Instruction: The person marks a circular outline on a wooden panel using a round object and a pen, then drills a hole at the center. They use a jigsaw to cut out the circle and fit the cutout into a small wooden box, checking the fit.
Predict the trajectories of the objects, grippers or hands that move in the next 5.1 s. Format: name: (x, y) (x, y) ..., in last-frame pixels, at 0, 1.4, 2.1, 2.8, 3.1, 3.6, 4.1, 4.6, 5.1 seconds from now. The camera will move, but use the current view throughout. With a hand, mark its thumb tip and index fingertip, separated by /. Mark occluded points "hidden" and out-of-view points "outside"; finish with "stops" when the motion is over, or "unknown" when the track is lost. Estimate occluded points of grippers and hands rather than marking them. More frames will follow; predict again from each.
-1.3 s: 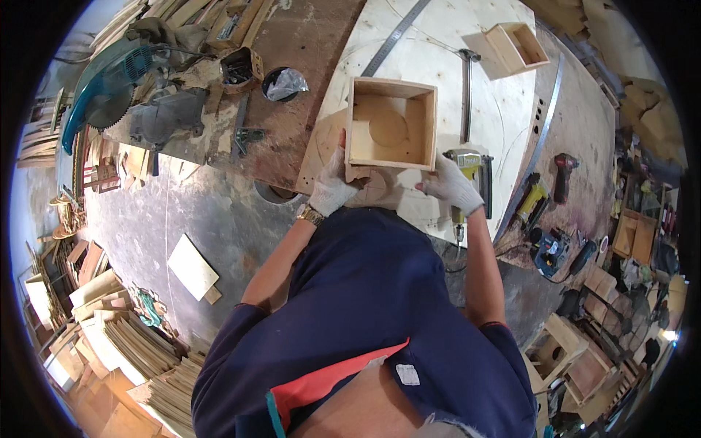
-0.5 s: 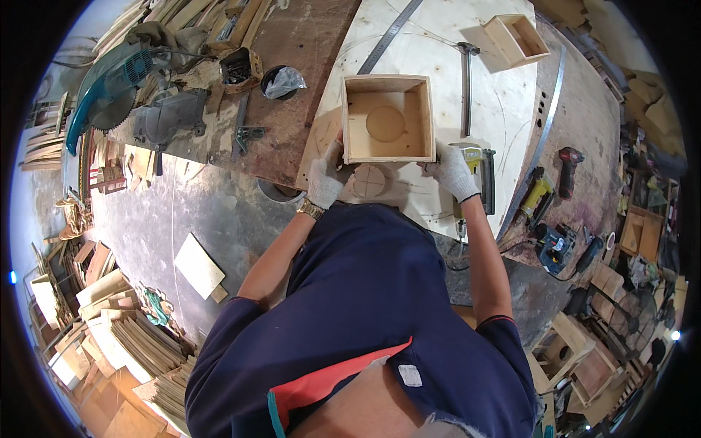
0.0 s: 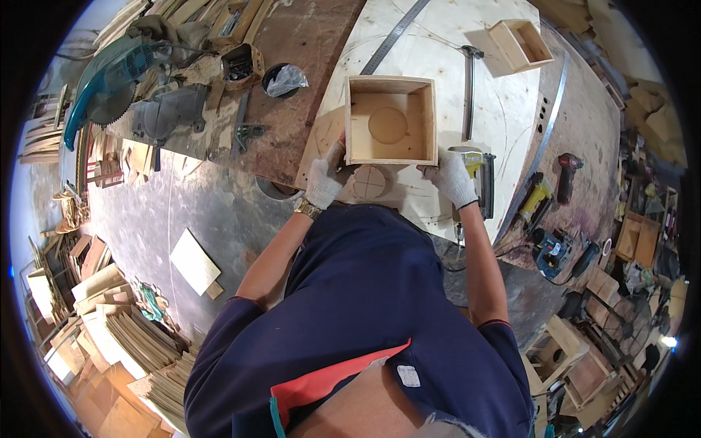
wooden box with round hole: (391, 120) (388, 125) (388, 125) (388, 125) (388, 125) (375, 139) (378, 134) (390, 131) (397, 133)
blue pen: hidden hidden hidden (381, 214) (468, 142) (426, 133) (431, 133) (476, 117) (411, 114)
left hand: (355, 166)/(345, 139) (355, 173)/(337, 136) (312, 158)/(306, 141) (277, 134)/(301, 134) (302, 116)/(310, 113) (340, 146)/(325, 148) (345, 149)/(335, 145) (349, 102)/(335, 90) (400, 85)/(385, 80)
right hand: (422, 165)/(422, 152) (457, 135)/(425, 75) (373, 120)/(368, 52) (383, 218)/(390, 228) (480, 131)/(461, 136) (404, 135)/(421, 125) (410, 138)/(423, 120) (468, 129)/(478, 110) (406, 118)/(408, 118)

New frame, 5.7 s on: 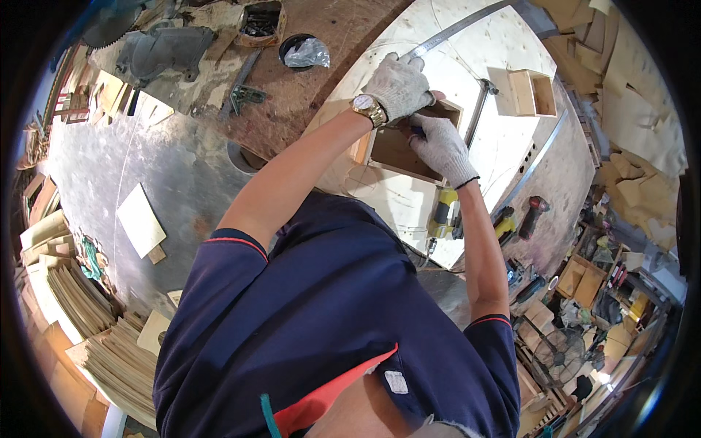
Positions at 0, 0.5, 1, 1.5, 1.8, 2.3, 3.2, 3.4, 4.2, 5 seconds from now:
blue pen: (414, 130) (418, 116) (418, 123) (418, 131) (417, 136) (405, 139) (416, 129) (415, 131) (422, 120) (408, 131)
left hand: (440, 99)/(412, 88) (441, 99)/(415, 89) (437, 99)/(415, 90) (439, 99)/(416, 89) (437, 99)/(413, 88) (435, 98)/(413, 87) (435, 98)/(410, 86) (435, 98)/(412, 86) (421, 93)/(412, 86) (437, 99)/(413, 87)
right hand: (413, 135)/(408, 125) (429, 135)/(420, 122) (438, 146)/(432, 136) (420, 153)/(422, 141) (415, 140)/(413, 128) (404, 140)/(402, 133) (417, 138)/(416, 138) (418, 137)/(418, 138) (429, 125)/(429, 123) (411, 138)/(409, 122)

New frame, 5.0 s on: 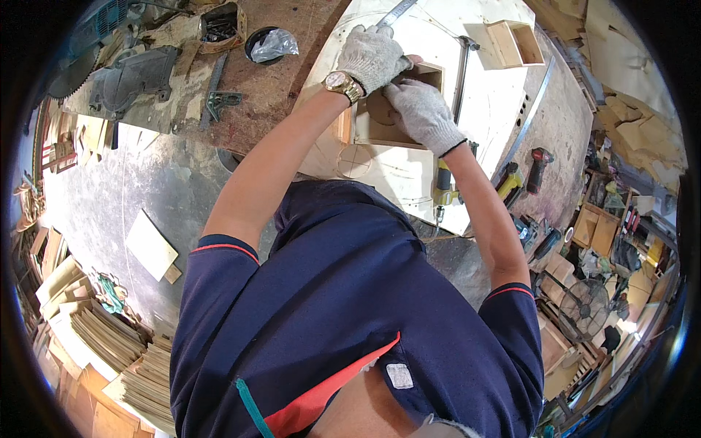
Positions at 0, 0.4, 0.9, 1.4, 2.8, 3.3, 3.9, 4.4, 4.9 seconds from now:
wooden box with round hole: (390, 109) (390, 108) (388, 105) (388, 104) (272, 83) (245, 83) (219, 96) (233, 100) (333, 109)
small plywood box: (514, 44) (514, 44) (514, 44) (514, 44) (514, 44) (513, 44) (363, 137) (387, 110) (387, 113)
blue pen: (392, 102) (385, 110) (397, 102) (413, 68) (506, 61) (521, 84) (398, 161) (446, 104) (439, 99)
left hand: (416, 64)/(389, 57) (416, 63)/(390, 55) (414, 61)/(385, 54) (412, 63)/(386, 52) (234, 90)/(224, 118) (204, 102)/(207, 126) (177, 139)/(184, 158) (190, 143)/(196, 154) (298, 108)/(283, 127)
right hand: (397, 108)/(391, 92) (389, 118)/(382, 107) (402, 109)/(401, 107) (414, 92)/(413, 89) (485, 55)/(499, 59) (508, 76)/(512, 76) (388, 159)/(390, 150) (435, 94)/(429, 103) (424, 95)/(427, 89)

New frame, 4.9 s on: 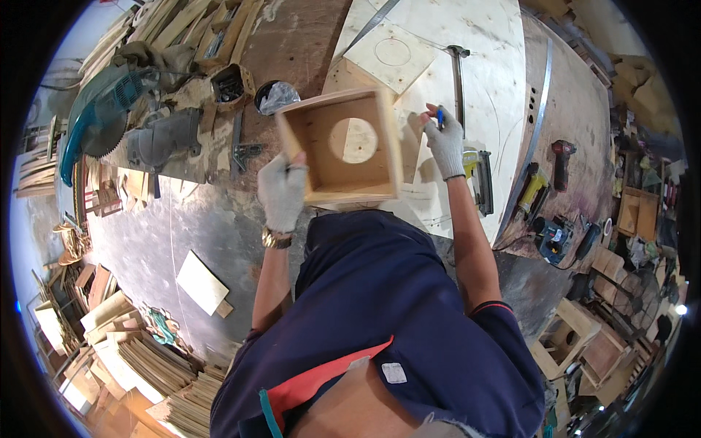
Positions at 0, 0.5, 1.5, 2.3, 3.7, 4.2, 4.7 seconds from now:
wooden box with round hole: (340, 147) (388, 134) (383, 139) (378, 137) (366, 135) (382, 139) (386, 135)
blue pen: (439, 116) (438, 178) (419, 192) (419, 188) (407, 189) (452, 159) hidden
left hand: (301, 153)/(294, 171) (331, 168)/(330, 145) (342, 180)/(339, 167) (330, 174)/(332, 162) (323, 172)/(324, 162) (321, 132)/(325, 118) (345, 102)/(349, 97)
right hand: (423, 116)/(426, 109) (418, 181)/(424, 163) (405, 191)/(411, 179) (407, 188)/(413, 179) (402, 188)/(407, 187) (435, 152)/(435, 141) (431, 112)/(427, 106)

